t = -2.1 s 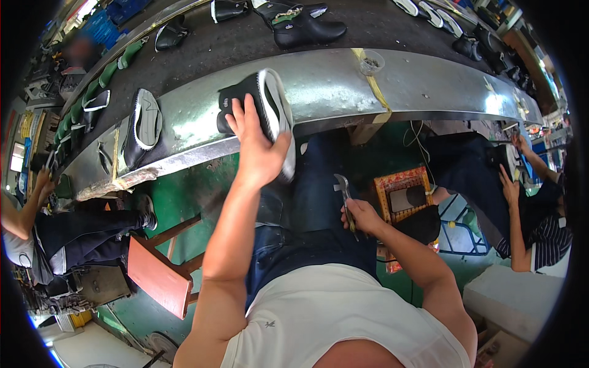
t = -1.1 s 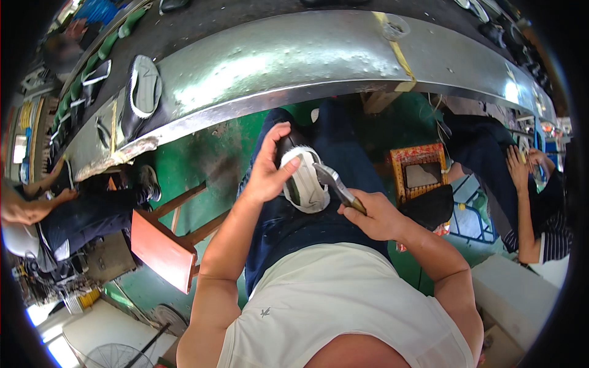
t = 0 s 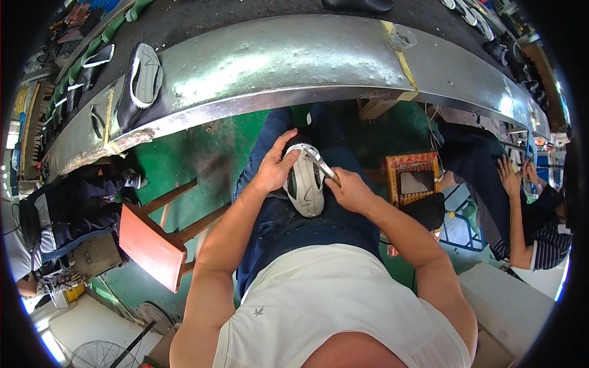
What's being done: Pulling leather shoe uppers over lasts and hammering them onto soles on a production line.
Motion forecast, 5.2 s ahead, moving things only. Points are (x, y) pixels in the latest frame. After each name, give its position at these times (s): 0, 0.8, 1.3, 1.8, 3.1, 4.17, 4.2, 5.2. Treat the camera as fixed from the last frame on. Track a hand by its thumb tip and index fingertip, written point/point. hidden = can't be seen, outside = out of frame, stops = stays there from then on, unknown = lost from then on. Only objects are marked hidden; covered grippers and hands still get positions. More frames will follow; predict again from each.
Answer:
metal lasting pliers: (324, 167) (343, 159) (337, 191) (339, 188) (329, 187) (337, 150) (339, 160) (339, 178)
black leather ankle boot on a last: (305, 178) (310, 173) (320, 171) (319, 172) (322, 168) (324, 180) (325, 179) (323, 174)
left hand: (298, 152)/(297, 133) (303, 164)/(298, 149) (318, 197)/(300, 161) (322, 197)/(298, 164) (294, 159)/(303, 162) (325, 193)/(324, 164) (326, 194)/(324, 164) (313, 201)/(301, 169)
right hand: (328, 183)/(331, 178) (344, 187)/(347, 186) (354, 207)/(349, 187) (357, 205)/(349, 187) (337, 201)/(341, 197) (345, 167)/(349, 170) (345, 168)/(350, 171) (345, 193)/(350, 196)

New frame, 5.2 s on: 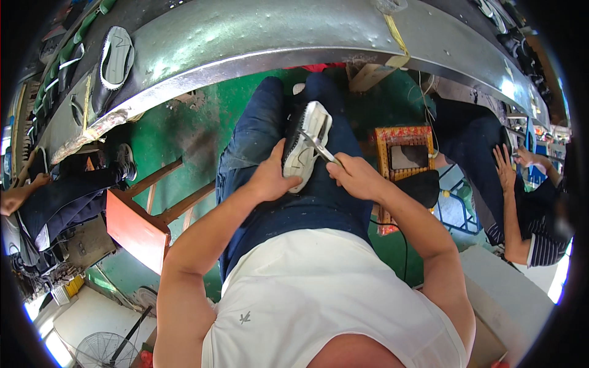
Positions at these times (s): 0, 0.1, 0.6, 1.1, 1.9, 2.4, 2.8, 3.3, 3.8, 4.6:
metal lasting pliers: (322, 151) (328, 147) (292, 157) (315, 156) (344, 165) (341, 161) (341, 154) (347, 158) (335, 146) (323, 140)
black leather ankle boot on a last: (306, 146) (296, 144) (290, 149) (290, 143) (316, 149) (317, 151) (314, 146) (319, 142) (315, 138) (314, 141)
left hand: (294, 176)/(282, 141) (282, 172)/(274, 135) (272, 177)/(269, 139) (271, 175)/(265, 139) (297, 132)/(308, 134) (295, 143)/(299, 134) (302, 151)/(298, 133) (318, 159)/(303, 124) (310, 149)/(292, 118) (310, 151)/(286, 122)
right hand: (329, 167)/(335, 171) (333, 166)/(336, 168) (305, 167)/(309, 169) (323, 179)/(323, 173) (357, 190)/(355, 180) (347, 170)/(354, 180) (358, 161)/(362, 156) (358, 174)/(351, 162) (341, 161)/(346, 158) (334, 147)/(341, 151)

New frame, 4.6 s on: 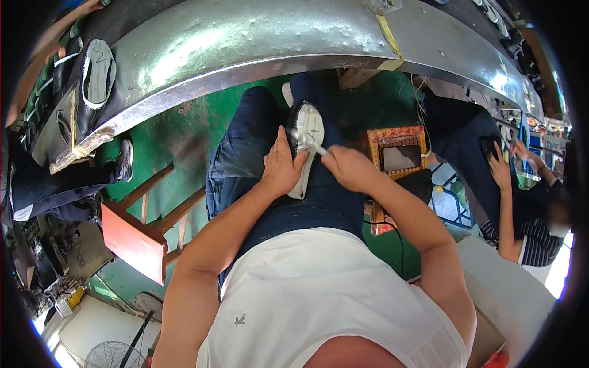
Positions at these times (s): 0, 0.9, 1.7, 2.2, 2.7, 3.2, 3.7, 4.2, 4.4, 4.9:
metal lasting pliers: (314, 146) (341, 155) (335, 146) (325, 144) (337, 145) (333, 152) (304, 162) (303, 155) (314, 154) (314, 128)
black leather ankle boot on a last: (305, 147) (263, 143) outside outside outside outside outside outside outside hidden
black leather ankle boot on a last: (95, 83) (95, 83) (95, 83) (97, 81) (94, 122) (271, 159) (274, 159) (275, 160) (279, 157) (282, 154)
left hand: (301, 156)/(275, 127) (257, 116)/(263, 105) outside (111, 87)/(81, 105) (93, 140)/(60, 125) (279, 152)/(277, 124) (268, 137)/(265, 109) (271, 141)/(272, 113) (277, 130)/(276, 109) (282, 127)/(284, 107)
right hand: (325, 154)/(333, 155) (349, 162)/(340, 175) (346, 150)/(335, 167) (338, 150)/(330, 166) (347, 151)/(337, 166) (332, 174)/(332, 170) (303, 178)/(300, 178) (310, 170)/(317, 165) (317, 173)/(324, 173) (318, 152)/(316, 155)

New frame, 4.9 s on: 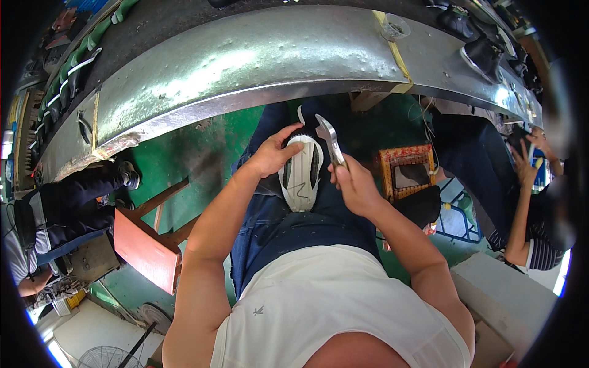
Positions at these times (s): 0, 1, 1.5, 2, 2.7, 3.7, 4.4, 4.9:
metal lasting pliers: (332, 146) (334, 181) (327, 174) (320, 185) (342, 163) (363, 173) (344, 189) (343, 181)
black leather ankle boot on a last: (301, 171) (318, 166) (318, 175) (310, 170) (311, 174) (296, 157) (319, 181) (320, 182)
left hand: (302, 145)/(303, 127) (316, 189)/(290, 158) (323, 198)/(292, 173) (283, 160)/(291, 159) (308, 175)/(305, 152) (297, 168)/(284, 128) (300, 169)/(302, 166) (305, 180)/(303, 166)
right hand: (336, 168)/(333, 172) (353, 198)/(345, 174) (348, 190)/(361, 185) (330, 198)/(333, 194) (350, 182)/(356, 182) (366, 180)/(360, 188) (358, 208)/(356, 201) (365, 192)/(371, 186)

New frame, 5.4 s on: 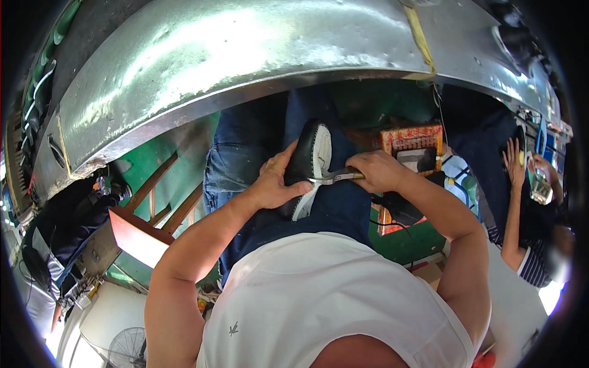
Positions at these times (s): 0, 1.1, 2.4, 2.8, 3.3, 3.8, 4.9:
metal lasting pliers: (338, 177) (359, 163) (329, 181) (364, 165) (349, 160) (348, 137) hidden
black leather ankle boot on a last: (307, 169) (315, 166) (319, 165) (305, 159) (249, 43) outside outside
left hand: (309, 190)/(296, 141) (312, 174)/(322, 147) (312, 191)/(298, 144) (290, 132)/(290, 115) (166, 11)/outside unknown
right hand: (355, 181)/(352, 168) (365, 177)/(368, 174) (345, 195)/(347, 188) (367, 177)/(353, 182) (359, 170)/(347, 179) (360, 143)/(348, 159) (353, 133)/(345, 142)

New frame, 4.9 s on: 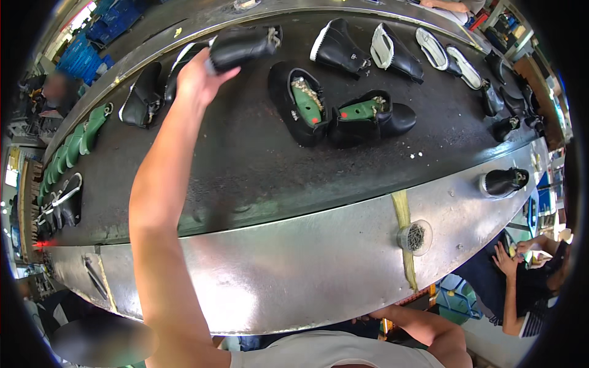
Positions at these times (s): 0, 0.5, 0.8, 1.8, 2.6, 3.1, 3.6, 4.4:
metal lasting pliers: hidden hidden hidden (352, 315) (350, 339) (306, 360) (305, 338) (345, 354)
black leather ankle boot on a last: (243, 47) (251, 277) stops
black ankle boot with a rope loop: (183, 66) (183, 66) (196, 63) (307, 356) (299, 354) (285, 352) (290, 341) (309, 340)
left hand: (209, 47)/(219, 45) (245, 169)/(239, 159) (185, 84)/(160, 81) outside/(279, 357) (304, 354)/(295, 333) (275, 350)/(268, 331) (276, 336)/(272, 323) (285, 358)/(287, 331)
right hand: (354, 304)/(348, 310) (345, 302)/(339, 306) (344, 305)/(339, 309) (357, 316)/(342, 326) (346, 352)/(344, 346) outside/(306, 366) (315, 350)/(313, 340) (316, 329)/(306, 335)

